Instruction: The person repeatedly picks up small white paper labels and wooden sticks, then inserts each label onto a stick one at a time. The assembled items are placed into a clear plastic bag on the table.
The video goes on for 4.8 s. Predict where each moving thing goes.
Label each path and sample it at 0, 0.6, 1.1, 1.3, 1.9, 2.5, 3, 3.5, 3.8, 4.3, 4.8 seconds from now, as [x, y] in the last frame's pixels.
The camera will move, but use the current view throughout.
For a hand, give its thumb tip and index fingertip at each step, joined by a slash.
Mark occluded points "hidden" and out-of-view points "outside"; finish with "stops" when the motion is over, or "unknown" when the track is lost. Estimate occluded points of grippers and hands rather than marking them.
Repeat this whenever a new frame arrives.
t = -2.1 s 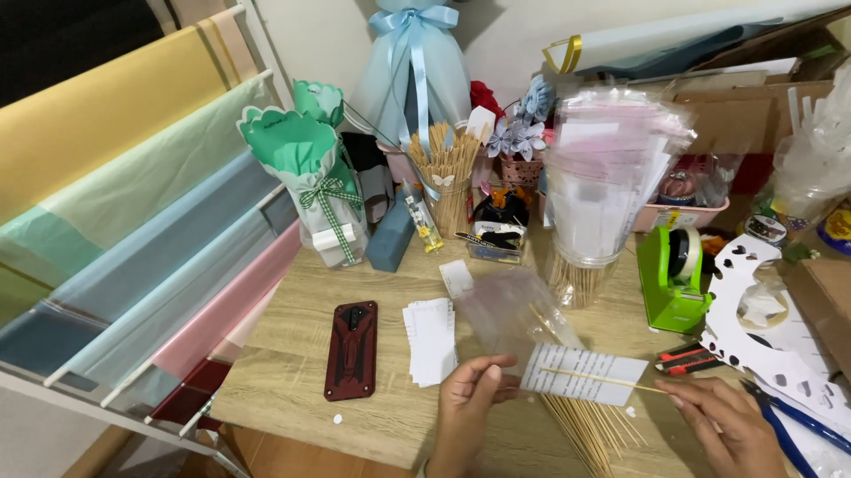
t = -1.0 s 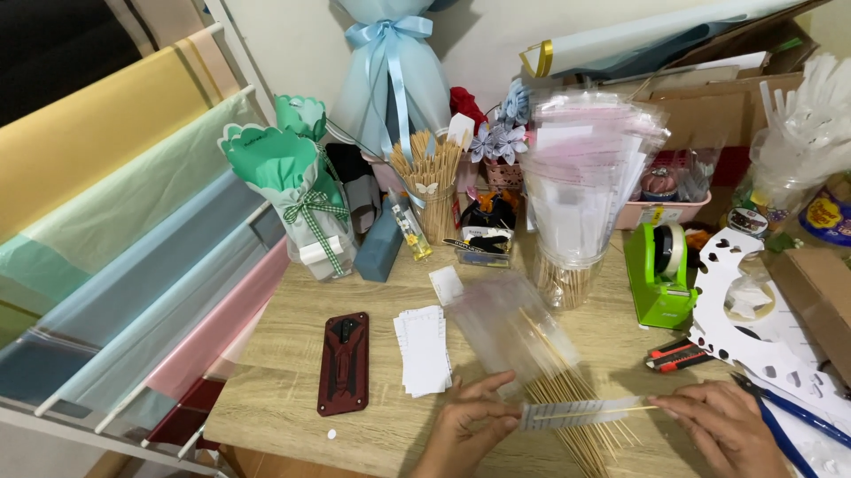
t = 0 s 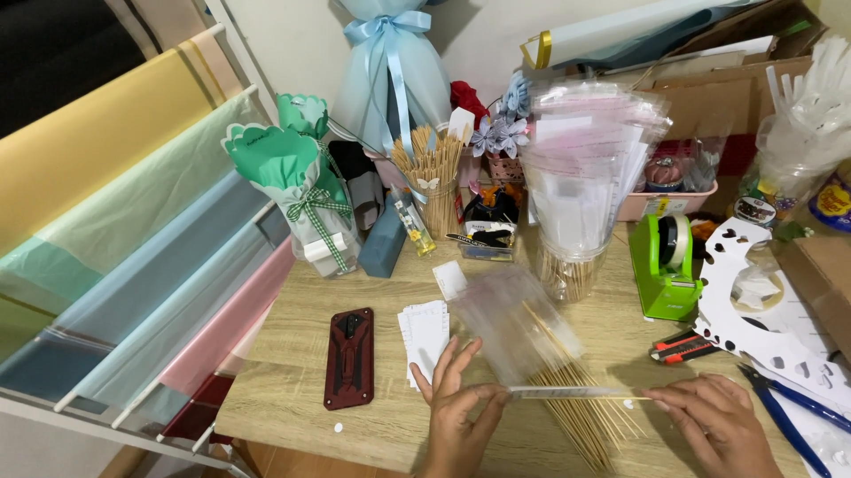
white printed paper label: [569, 392] [559, 385] [566, 393] [562, 392] [515, 373] [430, 343] [437, 342] [440, 340] [442, 340] [434, 346] [434, 346]
wooden stick with clear sleeve: [614, 397] [609, 390] [609, 397] [606, 395] [588, 380] [644, 348] [589, 337] [580, 351] [573, 353] hidden hidden
left hand: [509, 396]/[507, 403] [502, 388]/[504, 391] [505, 388]/[506, 392] [499, 385]/[504, 395] [460, 372]/[467, 376] [402, 310]/[410, 315] [429, 309]/[431, 298] [427, 317]/[432, 307] stops
right hand: [670, 410]/[651, 392] [665, 403]/[647, 386] [634, 406]/[624, 398] [631, 407]/[623, 395] [665, 391]/[658, 378] [700, 376]/[698, 371] [643, 371]/[640, 364] [594, 345]/[595, 317] [589, 360]/[592, 324] [582, 363]/[578, 336] [575, 272]/[601, 258]

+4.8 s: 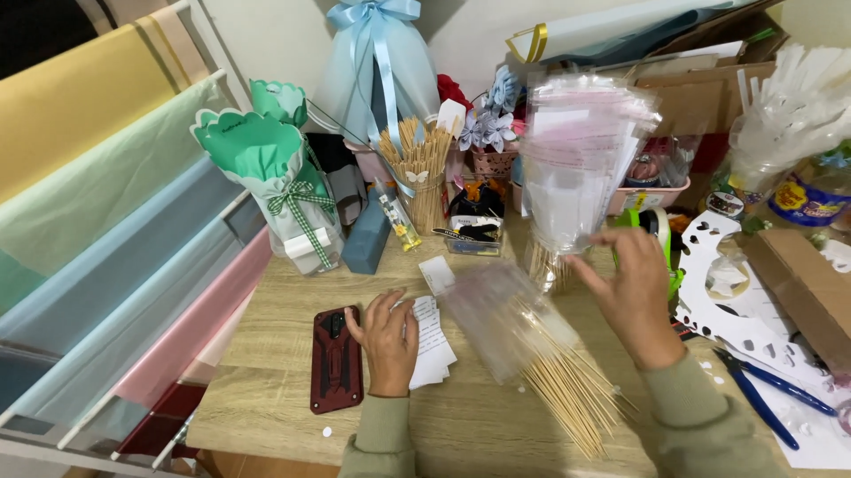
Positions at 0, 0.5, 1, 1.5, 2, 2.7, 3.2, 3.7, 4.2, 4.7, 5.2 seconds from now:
white printed paper label: hidden [571, 209] [635, 178] [549, 364] [543, 375] [564, 398] [560, 393] [560, 407] [559, 418] [556, 423] [448, 375]
wooden stick with clear sleeve: hidden [567, 223] [602, 198] [548, 370] [571, 375] [592, 395] [590, 391] [593, 402] [592, 406] [592, 410] [582, 370]
left hand: [410, 313]/[414, 305] [405, 311]/[408, 307] [409, 309]/[409, 302] [541, 371]/[513, 321] [486, 378]/[487, 352] [499, 400]/[495, 392] [472, 390]/[454, 372] [480, 406]/[490, 401] [494, 419]/[500, 424] [500, 428]/[502, 429] [410, 362]/[419, 357]
right hand: [565, 264]/[589, 250] [570, 215]/[593, 224] [631, 181]/[645, 184] [555, 395]/[543, 353] [663, 364]/[656, 326] [642, 403]/[620, 384] [641, 389]/[629, 381] [638, 393]/[625, 387] [644, 396]/[627, 386] [634, 396]/[623, 390] [685, 384]/[672, 372]

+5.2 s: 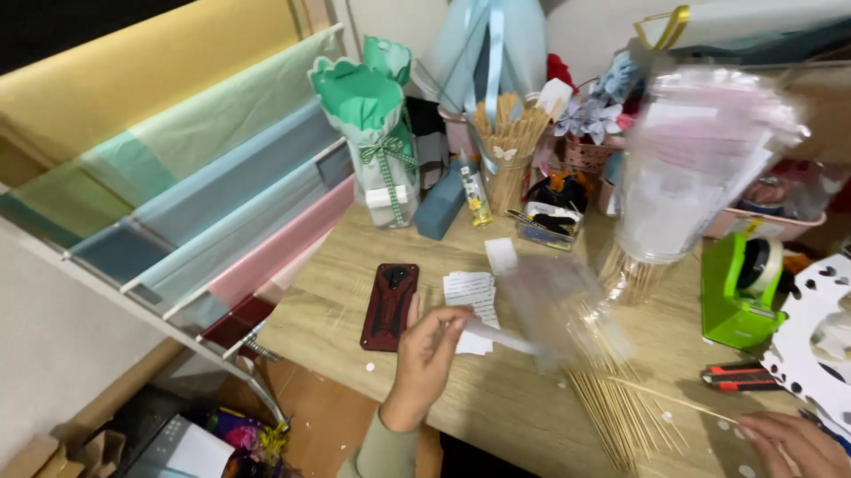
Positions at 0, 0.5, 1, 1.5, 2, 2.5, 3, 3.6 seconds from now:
white printed paper label: [500, 336] [469, 314] stops
wooden stick with clear sleeve: [632, 386] [690, 348] hidden hidden hidden hidden hidden hidden
pile of wooden sticks with clear sleeves: [585, 353] [585, 353] [575, 352] [579, 348] [583, 344] [597, 336] stops
paper label in clear sleeve on a stick: hidden hidden hidden hidden hidden [675, 223] [725, 199] [589, 348]
left hand: [462, 321]/[472, 320] [473, 273]/[476, 275] [559, 388]/[511, 336] [605, 433]/[578, 376] [606, 430]/[583, 375] [516, 292]/[510, 276] [513, 297]/[515, 283] [560, 354]/[568, 340]
right hand: [749, 433]/[738, 417] [730, 423]/[730, 412] [629, 380]/[628, 363] [628, 381]/[623, 366] [620, 389]/[618, 363] [661, 243]/[692, 239] [727, 216]/[726, 214] [593, 401]/[605, 357]

